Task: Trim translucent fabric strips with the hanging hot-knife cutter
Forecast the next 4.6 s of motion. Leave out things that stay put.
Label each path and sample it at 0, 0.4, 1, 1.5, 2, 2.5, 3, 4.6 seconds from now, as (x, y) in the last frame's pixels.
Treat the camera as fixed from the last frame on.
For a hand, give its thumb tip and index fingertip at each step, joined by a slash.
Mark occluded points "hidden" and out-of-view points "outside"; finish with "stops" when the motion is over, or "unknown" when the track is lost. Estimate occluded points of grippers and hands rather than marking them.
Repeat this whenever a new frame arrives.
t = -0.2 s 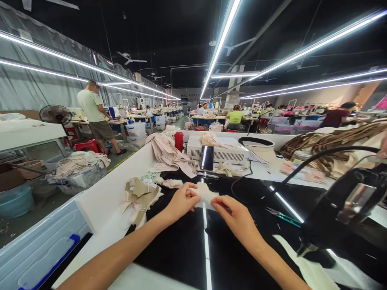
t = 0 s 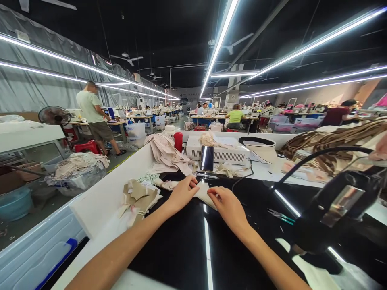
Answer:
translucent fabric strip: (314, 274) (314, 274) (314, 274) (314, 274) (314, 274) (322, 284) outside (221, 279)
left hand: (198, 188)/(197, 185) (201, 189)/(198, 187) (203, 199)/(205, 202) (264, 282)/outside outside outside outside (223, 255)/(211, 256)
right hand: (209, 192)/(207, 196) (206, 193)/(208, 196) (241, 265)/(239, 276) outside outside (341, 280)/(338, 289) outside unknown

